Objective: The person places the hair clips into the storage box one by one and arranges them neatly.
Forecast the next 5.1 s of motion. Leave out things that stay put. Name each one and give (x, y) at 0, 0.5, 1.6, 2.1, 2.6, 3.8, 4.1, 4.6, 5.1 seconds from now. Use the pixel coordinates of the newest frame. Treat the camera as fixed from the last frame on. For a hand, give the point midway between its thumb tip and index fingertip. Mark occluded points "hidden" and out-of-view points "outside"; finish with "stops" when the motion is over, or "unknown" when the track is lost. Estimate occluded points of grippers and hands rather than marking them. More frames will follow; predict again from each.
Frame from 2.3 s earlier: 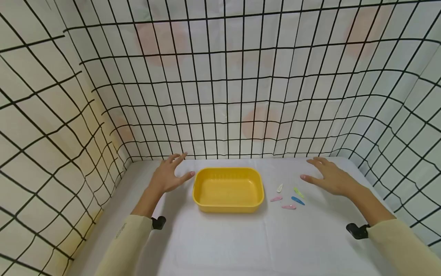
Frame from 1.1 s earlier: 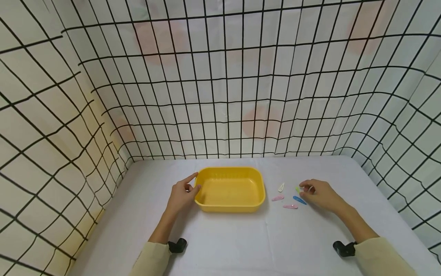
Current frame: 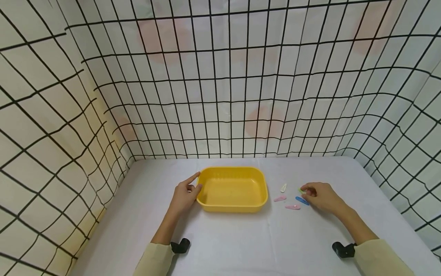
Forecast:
light green hair clip: (302, 191) (303, 191) (289, 180) (274, 175) (255, 175) (221, 183) (217, 185) (211, 189) (210, 193)
right hand: (304, 193) (305, 192) (292, 179) (277, 174) (258, 173) (225, 181) (220, 183) (214, 188) (213, 190)

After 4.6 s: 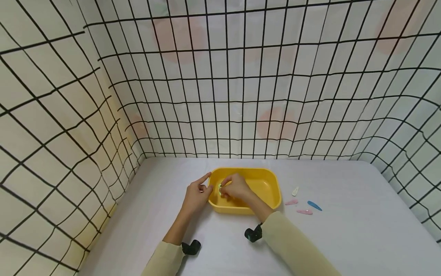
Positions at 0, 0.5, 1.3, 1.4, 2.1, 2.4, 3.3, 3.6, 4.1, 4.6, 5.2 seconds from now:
right hand: (224, 188) (222, 191) (231, 185) (233, 184) (258, 178) (269, 177) (307, 185) (316, 191) (318, 199) (316, 203) (316, 205)

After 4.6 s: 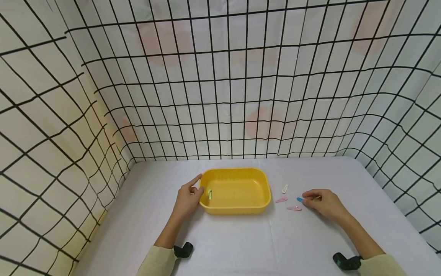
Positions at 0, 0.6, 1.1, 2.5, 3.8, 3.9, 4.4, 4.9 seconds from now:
blue hair clip: (301, 200) (302, 198) (302, 196) (274, 179) (232, 180) (230, 181) (222, 185) (217, 190)
right hand: (305, 199) (305, 201) (305, 198) (277, 177) (235, 179) (233, 180) (225, 183) (220, 189)

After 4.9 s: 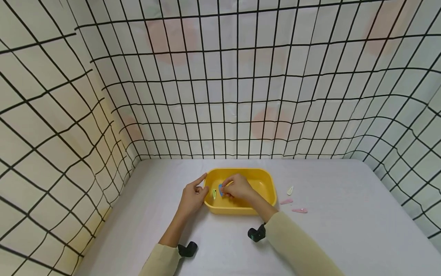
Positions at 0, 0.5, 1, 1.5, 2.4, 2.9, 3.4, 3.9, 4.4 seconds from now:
right hand: (225, 189) (225, 192) (225, 193) (233, 184) (263, 175) (280, 176) (295, 181) (305, 192) (306, 203)

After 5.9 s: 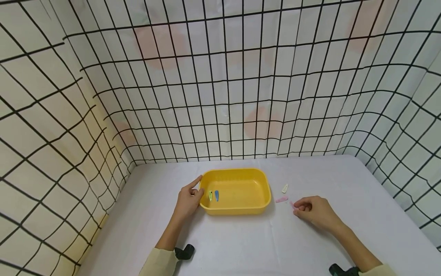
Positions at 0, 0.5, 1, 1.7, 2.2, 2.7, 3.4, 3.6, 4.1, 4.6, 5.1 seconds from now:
pink hair clip: (294, 206) (295, 204) (297, 200) (294, 187) (282, 181) (267, 179) (249, 178) (244, 178) (236, 181) (230, 183) (227, 186)
right hand: (296, 209) (298, 207) (301, 199) (297, 185) (285, 180) (271, 176) (254, 177) (249, 178) (239, 180) (234, 182) (230, 185)

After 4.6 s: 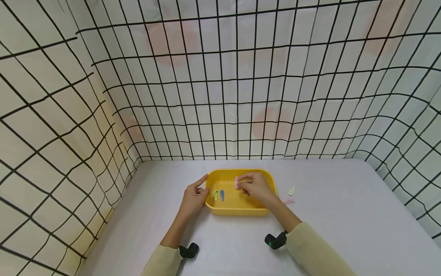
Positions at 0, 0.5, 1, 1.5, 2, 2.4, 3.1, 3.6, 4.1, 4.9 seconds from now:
pink hair clip: (236, 183) (232, 186) (230, 192) (230, 195) stops
right hand: (240, 182) (235, 185) (234, 191) (233, 193) (233, 195) (233, 195) (251, 180) (273, 174) (289, 177) (297, 188)

